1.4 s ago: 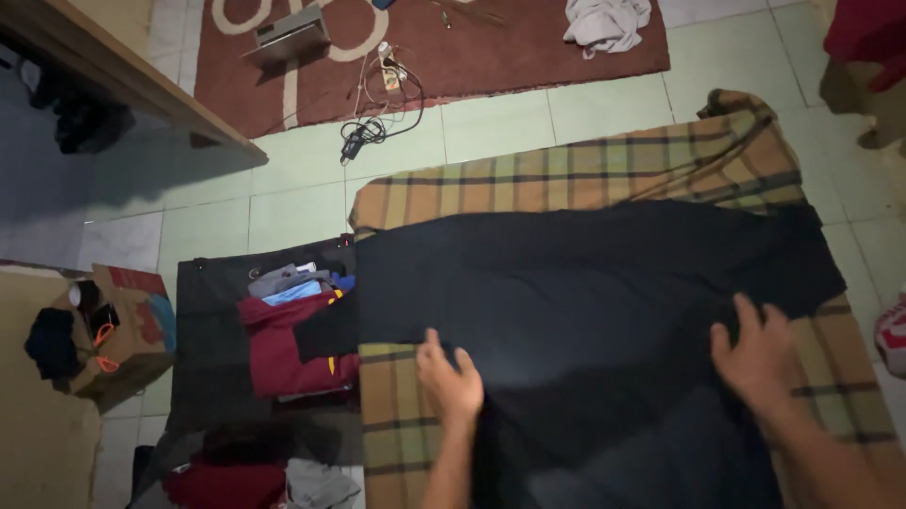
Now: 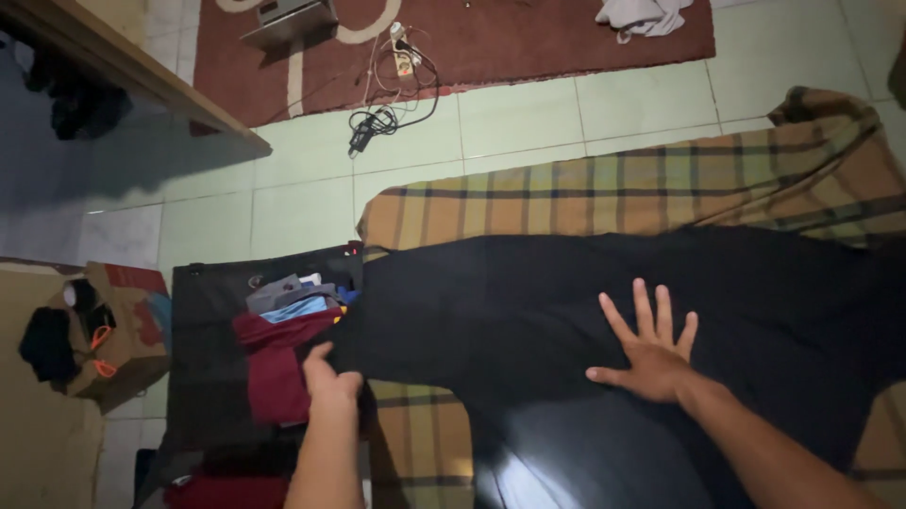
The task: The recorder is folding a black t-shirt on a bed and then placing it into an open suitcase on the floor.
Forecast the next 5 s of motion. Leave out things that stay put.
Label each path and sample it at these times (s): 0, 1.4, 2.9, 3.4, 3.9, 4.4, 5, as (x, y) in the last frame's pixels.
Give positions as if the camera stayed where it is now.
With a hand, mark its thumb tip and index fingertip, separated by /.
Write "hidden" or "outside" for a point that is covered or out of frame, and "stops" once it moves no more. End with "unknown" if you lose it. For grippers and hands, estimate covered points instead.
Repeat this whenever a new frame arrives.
black long-sleeved t-shirt: (665, 403) (736, 440) (714, 460) (699, 454) (690, 432) (711, 442) (696, 427)
left hand: (341, 342)/(353, 338) (643, 414)/(622, 362) (503, 412)/(502, 386) (498, 397)/(499, 380) (474, 415)/(462, 387) (515, 364)/(544, 320) (513, 314)/(512, 303)
right hand: (587, 379)/(604, 298) (775, 323)/(730, 298) (713, 380)/(653, 317) (695, 393)/(661, 341) (678, 490)/(669, 435) (730, 456)/(745, 426) (740, 459)/(748, 447)

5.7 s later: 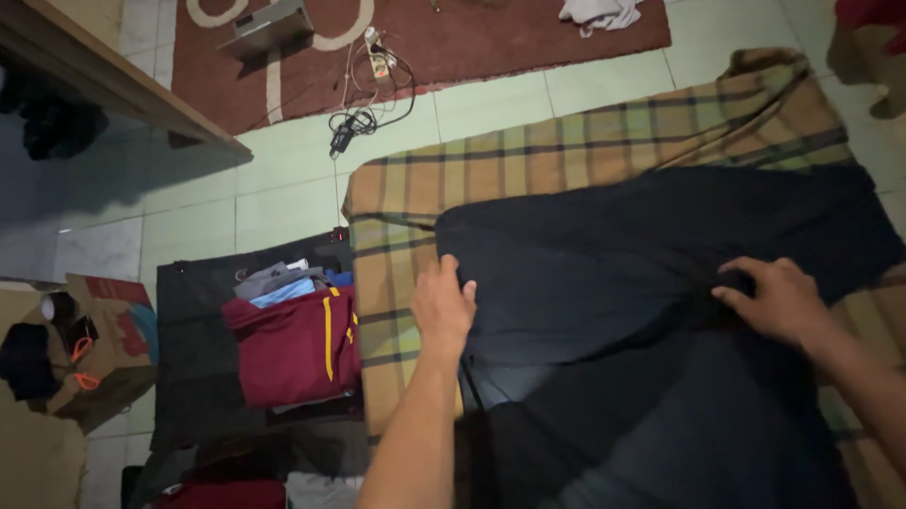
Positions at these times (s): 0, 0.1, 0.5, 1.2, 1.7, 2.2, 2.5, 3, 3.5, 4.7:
black long-sleeved t-shirt: (637, 361) (634, 361) (633, 366) (664, 382) (656, 372) (649, 378) (649, 382) (653, 398) (648, 397) (647, 390)
left hand: (470, 287)/(454, 265) (469, 289)/(448, 278) (452, 324)/(436, 324) (476, 421)/(467, 428) (495, 450)/(458, 421) (473, 474)/(457, 476) (456, 507)/(439, 502) outside outside outside
right hand: (718, 297)/(724, 267) (717, 299)/(735, 275) (728, 310)/(787, 292) (801, 395)/(847, 399) (761, 407)/(811, 379) (797, 440)/(850, 448) (816, 457)/(864, 446) outside/(834, 450) outside/(796, 486) outside

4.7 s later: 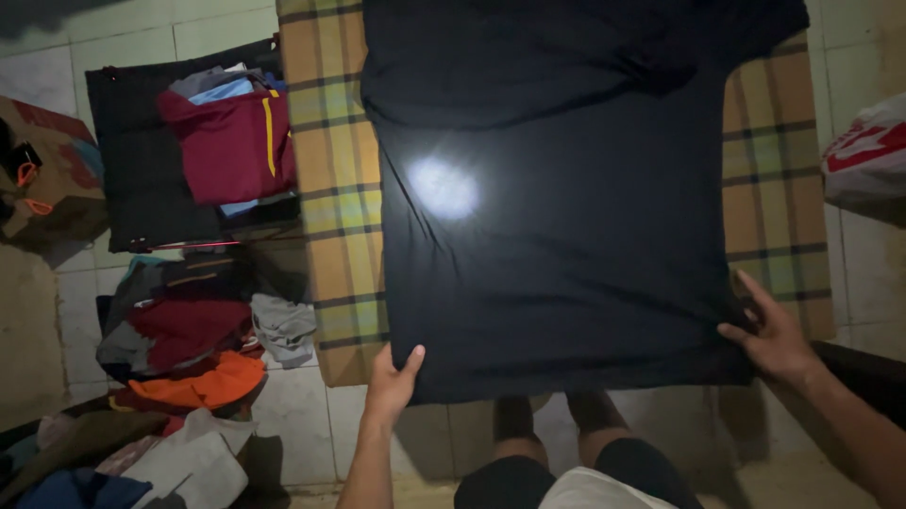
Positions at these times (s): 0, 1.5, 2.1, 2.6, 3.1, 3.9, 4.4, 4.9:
black long-sleeved t-shirt: (555, 156) (577, 128) (575, 129) (563, 131) (561, 133) (567, 122) (569, 122) (568, 130)
left hand: (421, 347)/(419, 339) (569, 133)/(565, 71) (576, 140)/(586, 92) (587, 117)/(595, 66) (597, 97)/(596, 90) (613, 65)/(622, 18) (634, 12)/(630, 16) (606, 1)/(597, 3)
right hand: (720, 328)/(737, 270) (659, 59)/(661, 22) (643, 66)/(642, 35) (659, 58)/(662, 54) (658, 44)/(660, 40) (667, 70)/(649, 6) (673, 58)/(659, 37) (680, 59)/(688, 5)

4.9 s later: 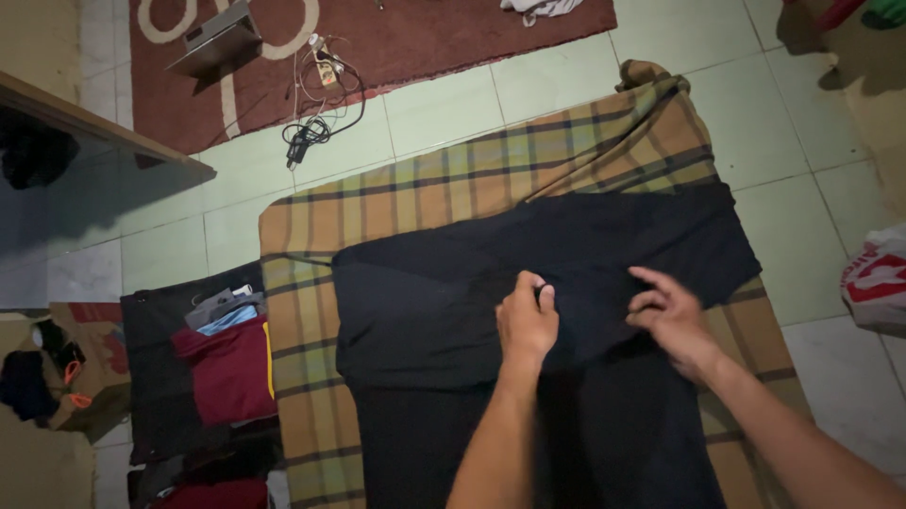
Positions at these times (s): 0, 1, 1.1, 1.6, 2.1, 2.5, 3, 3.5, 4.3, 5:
left hand: (548, 287)/(541, 285) (580, 352)/(582, 300) (579, 353)/(583, 301) (583, 360)/(587, 305) (476, 286)/(499, 275) (434, 320)/(419, 319) (401, 313)/(370, 325) (407, 316)/(390, 320) (380, 352)/(357, 340) (376, 339)/(346, 314)
right hand: (628, 323)/(629, 272) (764, 212)/(763, 209) (783, 204)/(764, 203) outside/(849, 192) (572, 293)/(582, 280) (570, 377)/(522, 341) (575, 382)/(529, 346) (570, 396)/(528, 350) (539, 369)/(540, 345) (600, 321)/(603, 302)

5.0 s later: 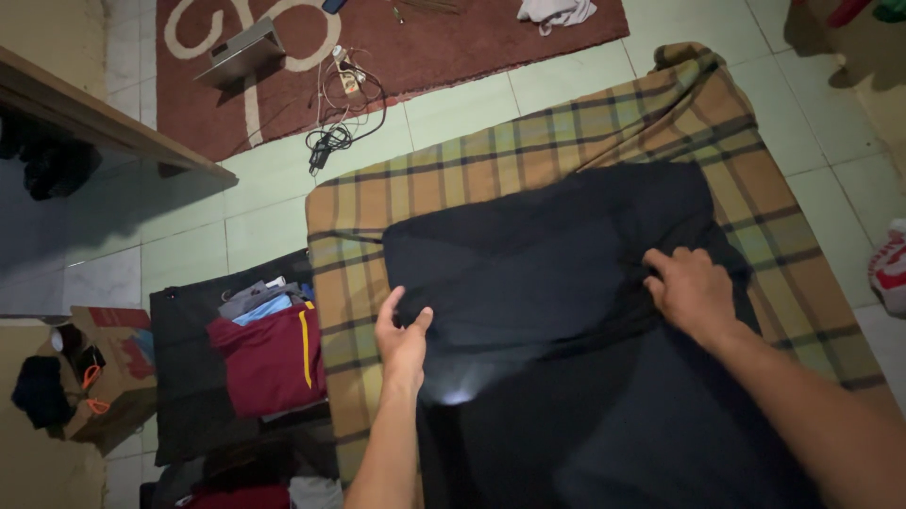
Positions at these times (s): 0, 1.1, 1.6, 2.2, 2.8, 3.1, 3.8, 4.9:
black long-sleeved t-shirt: (580, 361) (571, 350) (566, 295) (555, 261) (548, 271) (555, 302) (561, 312) (567, 296)
left hand: (428, 307)/(397, 285) (390, 244)/(381, 243) (366, 197)/(369, 208) (464, 234)/(438, 206) (501, 345)/(477, 312) (516, 436)/(497, 390) (511, 480)/(503, 435) (519, 469)/(512, 424)
right hand: (648, 282)/(649, 264) (662, 194)/(675, 181) (651, 127)/(662, 109) (565, 212)/(560, 176) (582, 334)/(577, 293) (600, 420)/(590, 371) (621, 483)/(608, 431) (670, 484)/(615, 433)

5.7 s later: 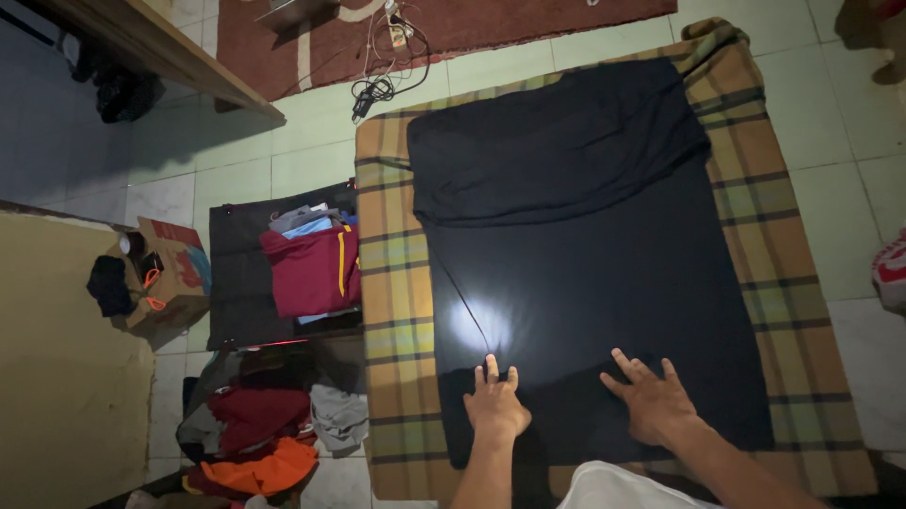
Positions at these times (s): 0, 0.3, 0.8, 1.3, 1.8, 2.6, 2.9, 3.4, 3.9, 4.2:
left hand: (516, 415)/(512, 366) (515, 415)/(513, 366) (517, 408)/(512, 365) (487, 464)/(478, 395) (488, 435)/(483, 418) (492, 457)/(483, 408) (473, 447)/(481, 417) (485, 443)/(483, 421) (475, 424)/(471, 406) (479, 429)/(480, 405)
right hand: (641, 423)/(602, 376) (647, 418)/(603, 376) (648, 418)/(603, 376) (629, 426)/(603, 372) (657, 463)/(619, 383) (688, 440)/(665, 400) (711, 441)/(694, 402) (744, 448)/(732, 398) (744, 408)/(748, 400) (743, 402)/(739, 398)

